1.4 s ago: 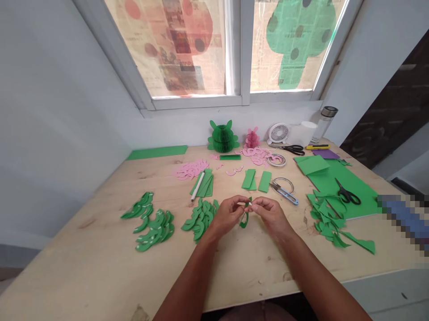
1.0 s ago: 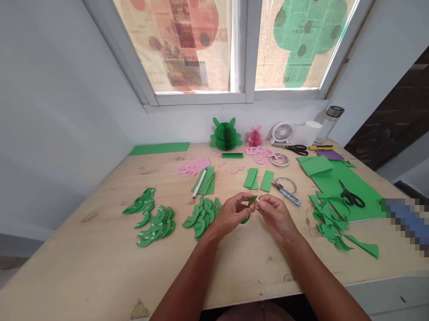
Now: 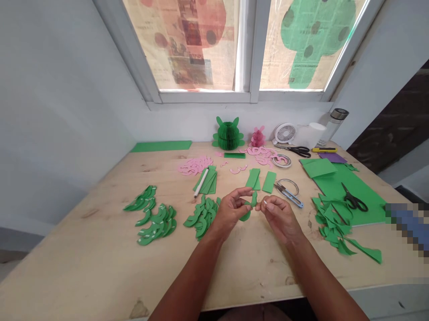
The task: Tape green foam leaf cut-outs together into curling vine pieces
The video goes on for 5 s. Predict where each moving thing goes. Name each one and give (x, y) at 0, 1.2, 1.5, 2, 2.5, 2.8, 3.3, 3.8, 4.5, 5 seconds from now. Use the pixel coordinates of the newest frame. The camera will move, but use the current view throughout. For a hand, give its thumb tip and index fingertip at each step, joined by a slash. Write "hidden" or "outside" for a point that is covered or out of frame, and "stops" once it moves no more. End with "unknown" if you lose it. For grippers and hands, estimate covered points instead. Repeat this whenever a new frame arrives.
left hand: (254, 207)/(252, 191) (255, 202)/(254, 204) (255, 202)/(252, 206) (252, 199)/(250, 205) (252, 207)/(251, 205) (253, 208)/(254, 207) stops
right hand: (268, 206)/(267, 208) (259, 208)/(257, 211) (257, 209)/(255, 212) (255, 208)/(255, 211) (257, 206)/(256, 210) (254, 208)/(254, 212) stops

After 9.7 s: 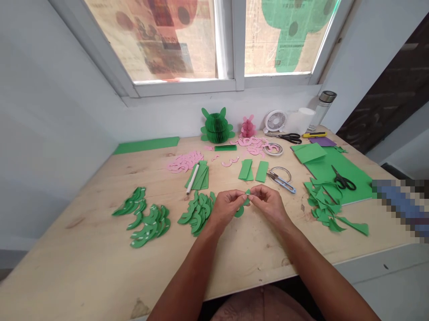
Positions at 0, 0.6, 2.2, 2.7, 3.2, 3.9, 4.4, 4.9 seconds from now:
left hand: (249, 195)/(250, 201) (250, 201)/(250, 203) (250, 201)/(249, 202) (248, 202)/(248, 202) (248, 197)/(246, 200) (246, 195)/(242, 195) stops

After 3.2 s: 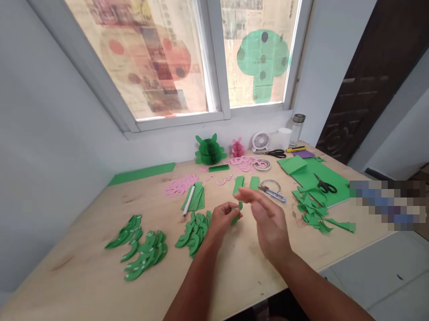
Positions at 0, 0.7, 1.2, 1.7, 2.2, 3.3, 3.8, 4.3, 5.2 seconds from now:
right hand: (253, 208)/(242, 195) (239, 198)/(242, 205) (268, 183)/(264, 184) (268, 186)/(266, 188) (267, 185)/(266, 188) (267, 183)/(267, 185) (267, 183)/(267, 185) (267, 186)/(265, 188) (266, 187)/(264, 189)

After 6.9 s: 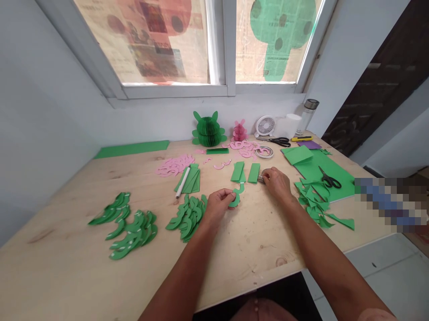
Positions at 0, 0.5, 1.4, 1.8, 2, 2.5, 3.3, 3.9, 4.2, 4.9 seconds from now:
right hand: (266, 176)/(264, 179) (265, 176)/(264, 178) (265, 176)/(264, 179) (265, 177)/(262, 180) (265, 177)/(263, 181) (264, 176)/(263, 180) (266, 174)/(265, 176) (259, 173)/(259, 176) (242, 186)/(243, 190) (237, 191)/(237, 195)

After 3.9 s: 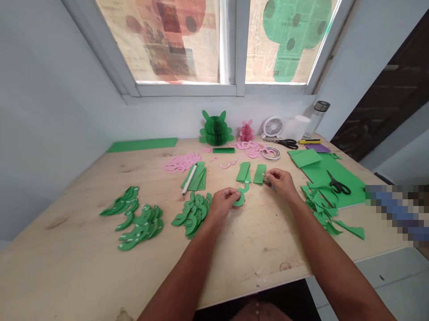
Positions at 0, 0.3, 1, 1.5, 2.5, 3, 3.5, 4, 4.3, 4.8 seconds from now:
curved green foam leaf cut-out: (241, 195) (240, 192) (240, 191) (243, 190) (241, 189) stops
right hand: (265, 174)/(265, 178) (249, 187)/(249, 191) (243, 192)/(242, 196) (244, 190)/(244, 194) (246, 189)/(245, 192) (246, 188)/(247, 191) (249, 184)/(247, 187) (251, 198)/(248, 198) (252, 200)/(248, 201) (251, 200)/(248, 203)

